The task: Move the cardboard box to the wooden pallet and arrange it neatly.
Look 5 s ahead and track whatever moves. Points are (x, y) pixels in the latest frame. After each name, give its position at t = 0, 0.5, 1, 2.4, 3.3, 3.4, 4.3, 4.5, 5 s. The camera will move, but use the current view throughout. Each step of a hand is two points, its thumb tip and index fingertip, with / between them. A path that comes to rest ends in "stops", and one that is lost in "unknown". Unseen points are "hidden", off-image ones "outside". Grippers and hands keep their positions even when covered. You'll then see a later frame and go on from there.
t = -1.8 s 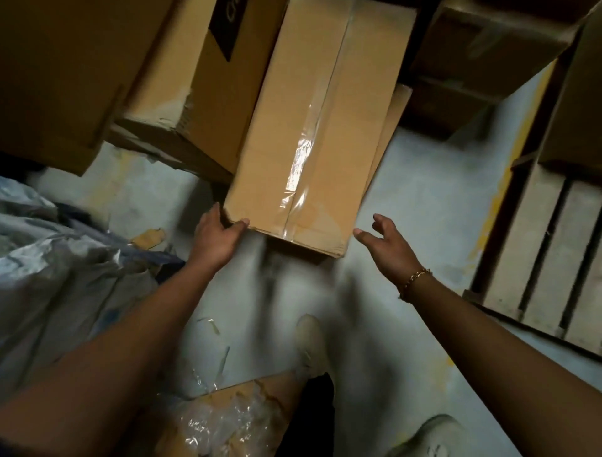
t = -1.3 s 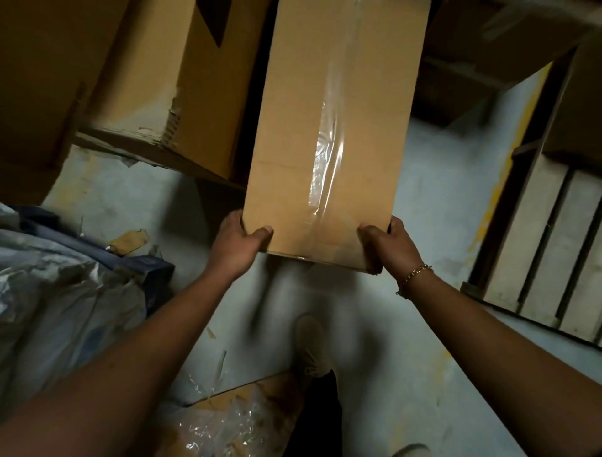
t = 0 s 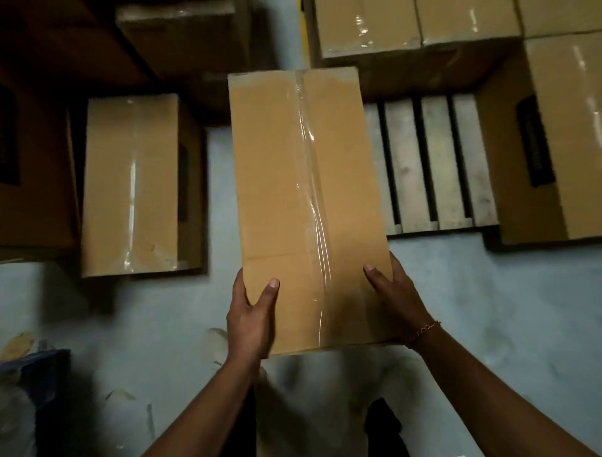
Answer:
taped brown cardboard box: (310, 203) (503, 214) (508, 205) (515, 193) (512, 170) (512, 166) (508, 143) stops
left hand: (272, 278)/(250, 262) (481, 277)/(448, 260) (486, 261)/(457, 247) (521, 323)/(480, 265) (499, 275)/(473, 230) (499, 269)/(473, 224) (497, 256)/(470, 207) (509, 250)/(471, 202) (518, 232)/(470, 195)
right hand: (367, 262)/(377, 249) (573, 276)/(565, 263) (564, 264)/(561, 252) (579, 315)/(584, 264) (572, 268)/outside (569, 262)/(600, 215) (567, 249)/(579, 205) (566, 252)/(576, 206) (566, 246)/(576, 201)

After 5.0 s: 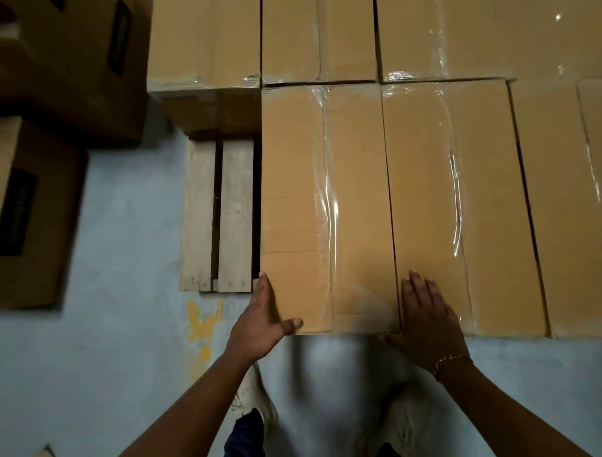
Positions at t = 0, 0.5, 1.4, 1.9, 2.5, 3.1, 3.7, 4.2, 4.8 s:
taped brown cardboard box: (327, 207) (373, 202) stops
taped brown cardboard box: (30, 217) (30, 217) (30, 217) (30, 217) (43, 207) (50, 219) (62, 239) (191, 263) (220, 274)
left hand: (303, 321)/(263, 266) (231, 299)/(211, 261) outside outside outside outside outside (74, 353)/(71, 326) (131, 364)/(135, 338)
right hand: (379, 341)/(407, 282) (331, 307)/(364, 267) outside/(47, 292) outside outside/(4, 264) outside/(12, 254) outside/(34, 282) (158, 355)/(199, 324) (222, 365)/(245, 361)

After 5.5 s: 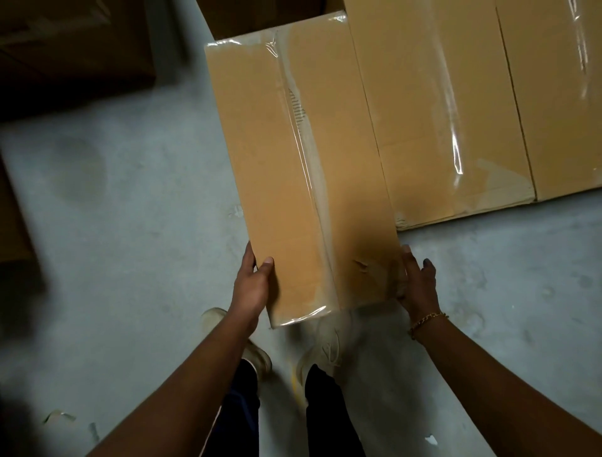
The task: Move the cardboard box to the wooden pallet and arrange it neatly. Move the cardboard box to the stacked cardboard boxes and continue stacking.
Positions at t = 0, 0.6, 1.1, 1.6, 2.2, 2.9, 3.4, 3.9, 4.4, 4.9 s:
taped brown cardboard box: (306, 170) (294, 133) (296, 129) (296, 111) (297, 115) (317, 113) stops
left hand: (266, 255)/(258, 234) (291, 242)/(251, 207) (286, 280)/(243, 228) (278, 260)/(238, 209) (282, 266)/(240, 208) (175, 212)/(134, 165) outside unknown
right hand: (403, 242)/(424, 256) (392, 236)/(445, 208) (386, 259)/(404, 201) (382, 239)/(401, 201) (376, 243)/(398, 202) (319, 187)/(341, 136) (115, 107)/(148, 33) unknown

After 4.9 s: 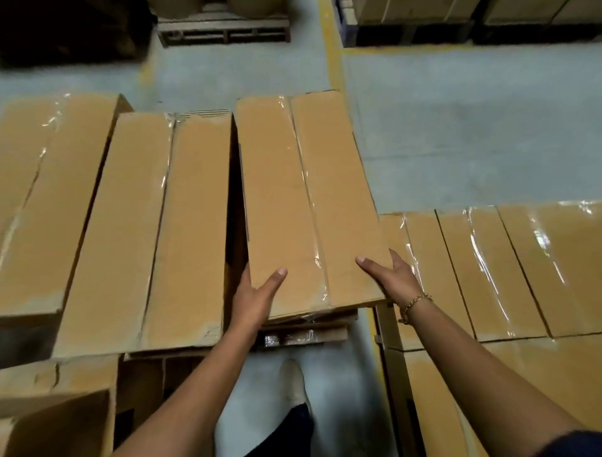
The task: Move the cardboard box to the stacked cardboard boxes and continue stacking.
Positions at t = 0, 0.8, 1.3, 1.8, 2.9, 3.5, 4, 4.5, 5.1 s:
taped brown cardboard box: (309, 198) (482, 284) outside outside outside outside outside outside outside
left hand: (284, 268)/(258, 258) (509, 410)/(466, 361) outside outside outside outside outside outside outside
right hand: (362, 260)/(376, 250) outside outside outside outside outside outside outside outside

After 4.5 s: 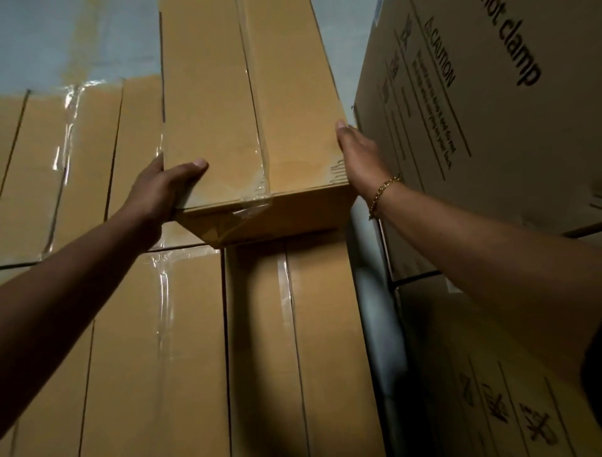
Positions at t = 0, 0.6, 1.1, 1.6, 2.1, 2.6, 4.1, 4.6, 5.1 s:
taped brown cardboard box: (254, 104) (258, 108) (259, 109) (260, 110) (275, 116) (272, 114) (281, 106) stops
left hand: (201, 160)/(176, 154) (213, 157)/(197, 151) unknown

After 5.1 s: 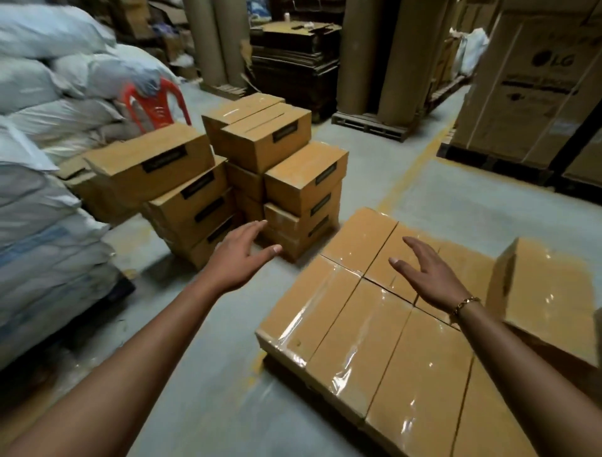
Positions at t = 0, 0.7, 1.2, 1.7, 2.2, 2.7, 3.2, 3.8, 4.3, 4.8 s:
taped brown cardboard box: (150, 162) (150, 162) (150, 162) (150, 162) (150, 162) (153, 161) (157, 167) (200, 194) (247, 224) (290, 256)
left hand: (280, 244)/(267, 218) (195, 169)/(188, 159) (141, 148)/(136, 144) (122, 137)/(118, 135) (129, 136)/(126, 137) (126, 142)/(120, 144) (132, 144)/(130, 146) (169, 166)/(177, 162) (219, 193)/(228, 189) (265, 216)/(279, 217)
right hand: (392, 258)/(404, 236) (264, 174)/(274, 166) (190, 156)/(201, 154) (155, 148)/(166, 148) (149, 149)/(160, 154) (140, 151)/(155, 167) (138, 163)/(157, 168) (171, 191)/(188, 195) (222, 220)/(241, 226) (264, 250)/(284, 262)

